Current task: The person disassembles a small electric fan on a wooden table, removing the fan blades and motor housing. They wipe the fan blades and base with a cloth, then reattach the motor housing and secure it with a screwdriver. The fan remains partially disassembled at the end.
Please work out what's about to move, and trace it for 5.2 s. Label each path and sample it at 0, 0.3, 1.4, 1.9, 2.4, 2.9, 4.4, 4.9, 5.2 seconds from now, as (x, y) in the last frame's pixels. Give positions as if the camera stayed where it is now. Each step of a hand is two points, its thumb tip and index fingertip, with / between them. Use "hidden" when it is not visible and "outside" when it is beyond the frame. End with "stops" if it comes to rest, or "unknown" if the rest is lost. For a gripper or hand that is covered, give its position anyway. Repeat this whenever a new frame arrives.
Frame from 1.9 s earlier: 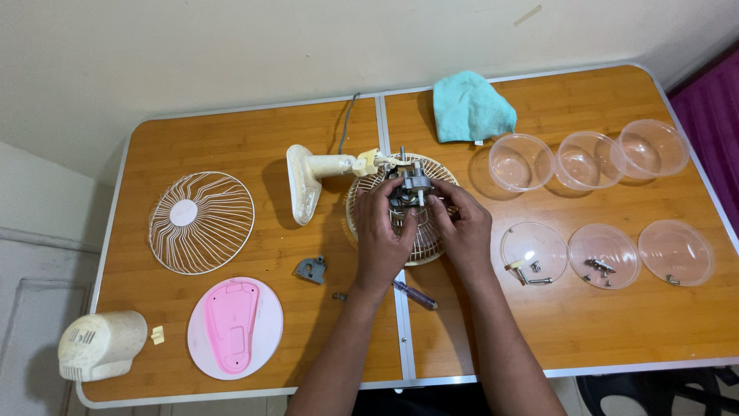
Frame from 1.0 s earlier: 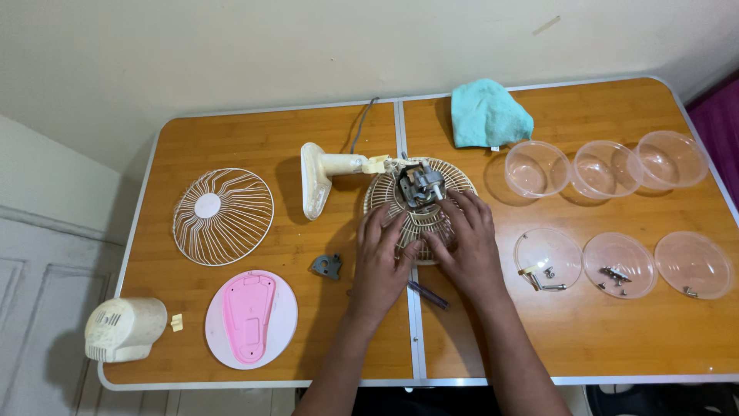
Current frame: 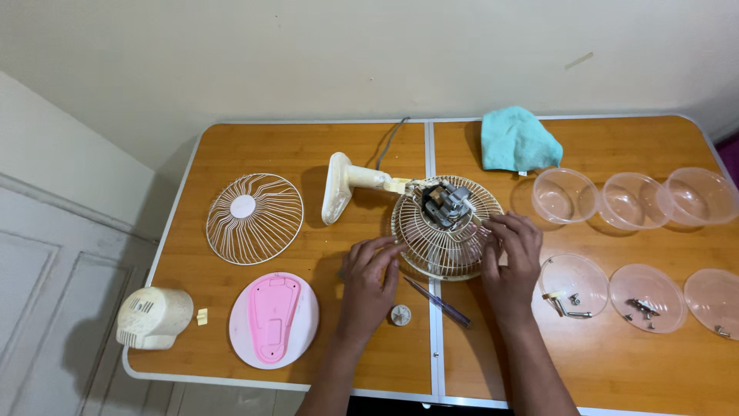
gray gearbox cover: (351, 272) (351, 272) (376, 271) (425, 256) (455, 234) (468, 217) stops
left hand: (396, 261)/(402, 247) (341, 272)/(351, 252) (366, 279)/(368, 270) (411, 269)/(409, 250) (448, 242)/(442, 228) (463, 228)/(460, 220) (459, 229)/(451, 210) (457, 227)/(458, 213) (458, 224)/(459, 209)
right hand: (490, 238)/(488, 225) (460, 255)/(452, 252) (383, 282)/(384, 264) (432, 258)/(436, 246) (470, 241)/(476, 227) (484, 219)/(487, 209) (476, 227)/(479, 218) (469, 230)/(474, 207) (466, 227)/(471, 198)

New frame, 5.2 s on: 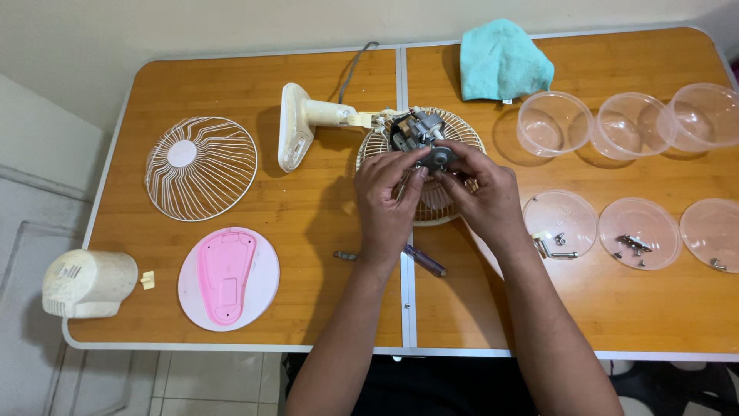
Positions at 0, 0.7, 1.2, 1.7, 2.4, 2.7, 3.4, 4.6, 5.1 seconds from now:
gray gearbox cover: (436, 159) (438, 158) (441, 154) (441, 146) (440, 146) (440, 141) (439, 140) (431, 141) (432, 138)
left hand: (427, 172)/(426, 153) (427, 169)/(415, 151) (425, 174)/(421, 152) (426, 175)/(424, 149) (428, 175)/(424, 148) (433, 179)/(425, 143) (433, 182)/(431, 143) (429, 175)/(408, 133) (431, 175)/(411, 130)
right hand: (437, 175)/(442, 140) (445, 166)/(454, 149) (452, 158)/(460, 143) (451, 152)/(459, 133) (451, 145)/(458, 121) (451, 144)/(460, 128) (445, 153)/(458, 126) (442, 157)/(453, 115) (450, 163)/(451, 123)

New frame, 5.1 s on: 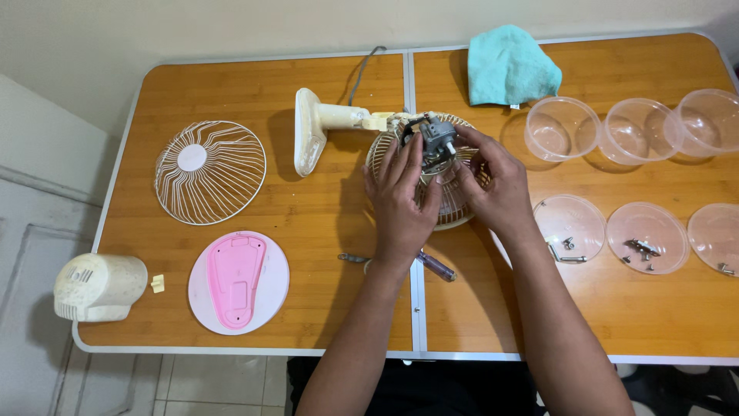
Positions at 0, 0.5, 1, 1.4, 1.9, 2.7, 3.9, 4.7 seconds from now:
small desk fan with exposed motor: (418, 143) (412, 145) (402, 152) (403, 152) (405, 153) (414, 156) stops
gray gearbox cover: (439, 142) (427, 143) (412, 150) (414, 150) (416, 150) (425, 153) stops
left hand: (438, 180)/(419, 134) (419, 186)/(406, 130) (391, 181)/(396, 134) (394, 179)/(397, 135) (396, 176)/(398, 136) (418, 178)/(426, 154) (621, 305)/(642, 285) (735, 289)/outside
right hand: (457, 167)/(459, 127) (445, 177)/(448, 132) (436, 189)/(434, 143) (442, 184)/(435, 142) (442, 182)/(436, 144) (494, 174)/(489, 146) (662, 308)/(663, 289) outside

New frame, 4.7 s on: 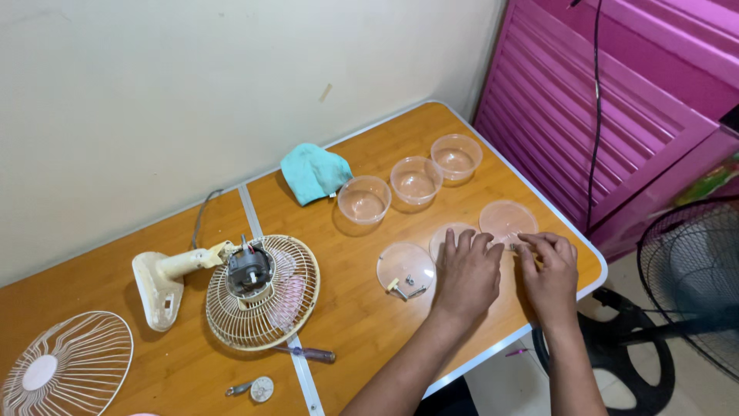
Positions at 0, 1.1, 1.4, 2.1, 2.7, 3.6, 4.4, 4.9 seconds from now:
small desk fan with exposed motor: (247, 277) (247, 277) (247, 277) (247, 277) (247, 277) (235, 279) stops
small metal screw: (514, 246) hidden hidden (510, 259) (379, 308) (250, 281) (250, 273) (250, 269)
left hand: (495, 267)/(500, 246) (498, 267)/(505, 253) (496, 268)/(499, 251) (502, 271)/(505, 264) (362, 332)/(361, 323) (216, 303)/(201, 279) (226, 296)/(214, 276) (227, 294)/(218, 276)
right hand: (521, 250)/(523, 236) (510, 252)/(514, 245) (505, 251)/(511, 246) (512, 268)/(515, 263) (382, 319)/(378, 311) (236, 298)/(234, 289) (231, 290)/(229, 282) (234, 285)/(237, 277)

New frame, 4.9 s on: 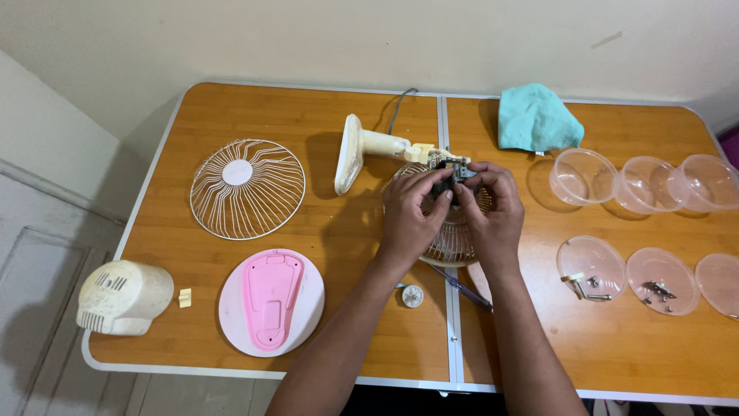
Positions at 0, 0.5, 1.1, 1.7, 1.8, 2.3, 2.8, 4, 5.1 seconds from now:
purple-handled screwdriver: (463, 289) (463, 289) (463, 289) (463, 289) (462, 290) (466, 294) (475, 292) (466, 240) (463, 237)
left hand: (451, 194)/(451, 173) (451, 189)/(449, 172) (444, 188)/(447, 172) (452, 235)/(462, 228) (454, 239)/(464, 233) (451, 305)/(460, 284) (460, 315)/(474, 283) (467, 272)/(475, 227) (464, 267)/(470, 222)
right hand: (459, 189)/(470, 184) (459, 190)/(467, 183) (478, 206)/(481, 194) (477, 302)/(485, 279) (473, 308)/(485, 286) (481, 311)/(491, 295) (488, 318)/(500, 309) (470, 293)/(483, 271) (466, 286)/(477, 263)

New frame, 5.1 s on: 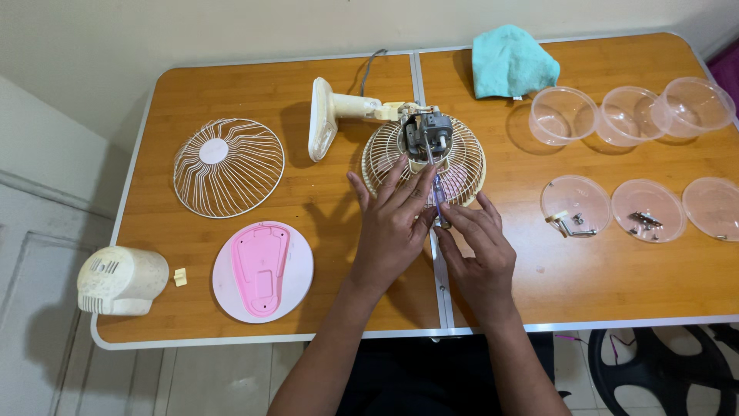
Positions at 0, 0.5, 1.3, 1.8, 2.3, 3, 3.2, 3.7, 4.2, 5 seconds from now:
left hand: (436, 213)/(435, 167) (436, 211)/(430, 162) (437, 208)/(432, 162) (431, 205)/(452, 172) (430, 201)/(455, 177) (432, 199)/(453, 169) (430, 201)/(455, 173) (434, 199)/(452, 169) (433, 200)/(447, 172) (428, 199)/(448, 172)

